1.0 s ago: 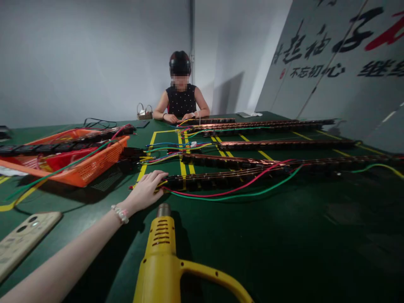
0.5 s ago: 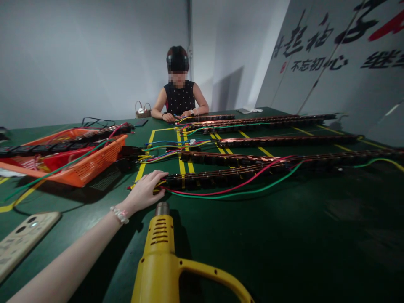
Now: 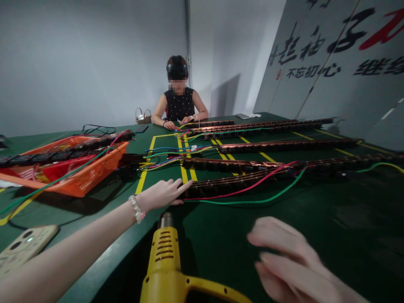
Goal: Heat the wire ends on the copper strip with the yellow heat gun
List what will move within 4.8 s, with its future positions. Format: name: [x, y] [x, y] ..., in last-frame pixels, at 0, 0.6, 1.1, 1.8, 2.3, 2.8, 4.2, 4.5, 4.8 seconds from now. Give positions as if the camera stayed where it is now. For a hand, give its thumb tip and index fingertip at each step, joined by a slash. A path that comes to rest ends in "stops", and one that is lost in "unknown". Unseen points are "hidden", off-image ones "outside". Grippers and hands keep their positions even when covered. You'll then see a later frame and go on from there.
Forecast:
yellow heat gun: [165, 276] [165, 276] [165, 276] [165, 276] [165, 276] outside outside outside outside
copper strip with long red and green wires: [259, 178] [259, 174] [272, 152] [277, 164] [273, 163] stops
copper strip with short multicolored wires: [249, 167] [249, 167] [260, 166] [301, 208] [321, 216] [328, 241] [375, 290] [380, 302] outside
left hand: [183, 201]/[193, 183] [176, 191]/[189, 171] [180, 149]/[187, 130] [178, 175]/[183, 161] [149, 224]/[156, 217] [146, 222]/[152, 221] [128, 230]/[131, 234] [128, 228]/[128, 239] [126, 227]/[123, 242]
right hand: [257, 265]/[245, 255] [212, 220]/[209, 202] [210, 170]/[217, 162] [237, 221]/[243, 204] [241, 231]/[234, 203] [152, 284]/[168, 288] outside outside outside

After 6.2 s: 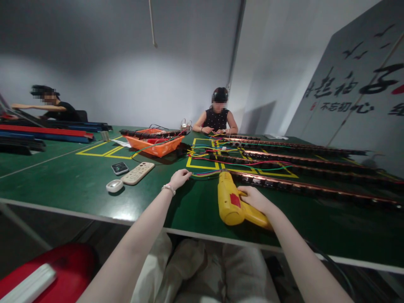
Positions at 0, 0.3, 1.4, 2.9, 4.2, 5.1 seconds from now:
yellow heat gun: [231, 200] [219, 204] [195, 207] [193, 205] [231, 201] [196, 209]
right hand: [241, 197]/[234, 197] [231, 200]/[223, 200] [210, 201]/[207, 199] [208, 200]/[206, 199] [242, 199]/[240, 200] [208, 203]/[205, 202]

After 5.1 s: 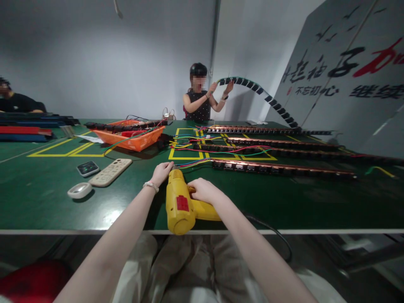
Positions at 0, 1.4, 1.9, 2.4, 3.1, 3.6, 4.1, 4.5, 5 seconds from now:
yellow heat gun: [180, 202] [211, 189] [213, 190] [191, 200] [178, 201] [200, 195] [214, 188] stops
right hand: [191, 195]/[189, 194] [221, 186]/[213, 181] [223, 181]/[219, 183] [201, 188]/[198, 189] [190, 191]/[189, 189] [209, 187]/[206, 185] [222, 182]/[219, 181] stops

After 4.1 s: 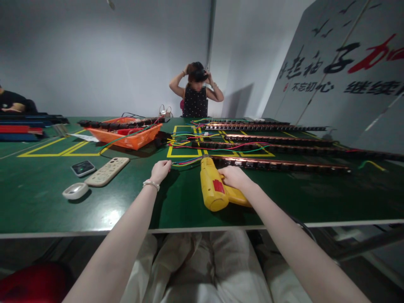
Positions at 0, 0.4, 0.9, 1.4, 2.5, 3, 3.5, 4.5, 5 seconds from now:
yellow heat gun: [214, 185] [216, 185] [217, 186] [191, 198] [209, 187] [216, 185] [202, 195] [187, 200] [207, 191]
right hand: [222, 179]/[219, 178] [224, 178]/[221, 178] [224, 178]/[221, 179] [199, 186]/[196, 186] [219, 181]/[217, 180] [225, 178]/[223, 178] [211, 184]/[208, 183] [197, 189]/[195, 186] [216, 182]/[214, 181]

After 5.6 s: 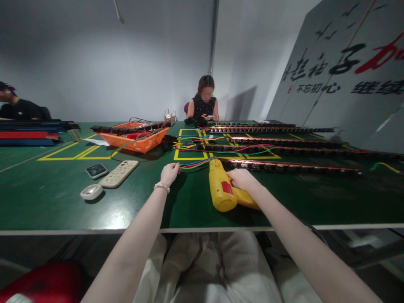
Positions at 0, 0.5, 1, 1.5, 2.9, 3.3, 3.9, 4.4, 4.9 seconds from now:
yellow heat gun: [222, 186] [212, 199] [191, 204] [194, 202] [221, 191] [198, 202] [195, 200] [216, 190] [222, 187]
right hand: [232, 180]/[228, 180] [220, 188]/[217, 188] [201, 191]/[199, 191] [204, 191]/[201, 189] [229, 182]/[224, 183] [206, 190]/[203, 189] [205, 190]/[202, 189] [225, 182]/[221, 182] [231, 180]/[226, 180]

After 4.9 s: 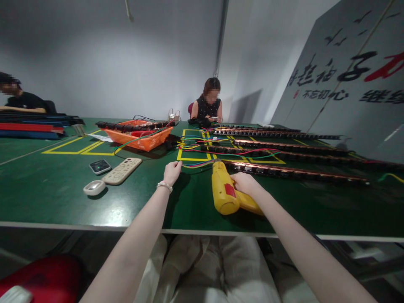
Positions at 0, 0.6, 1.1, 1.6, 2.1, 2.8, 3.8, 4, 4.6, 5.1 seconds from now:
yellow heat gun: [225, 189] [206, 200] [190, 201] [201, 200] [222, 191] [227, 189] [209, 198] [202, 198] [190, 200] [191, 200]
right hand: [235, 183]/[229, 183] [216, 190]/[211, 190] [201, 191]/[198, 189] [211, 190]/[207, 189] [232, 186]/[228, 185] [236, 184]/[231, 183] [219, 188]/[215, 188] [212, 188]/[209, 188] [201, 189]/[199, 187] [202, 192]/[199, 187]

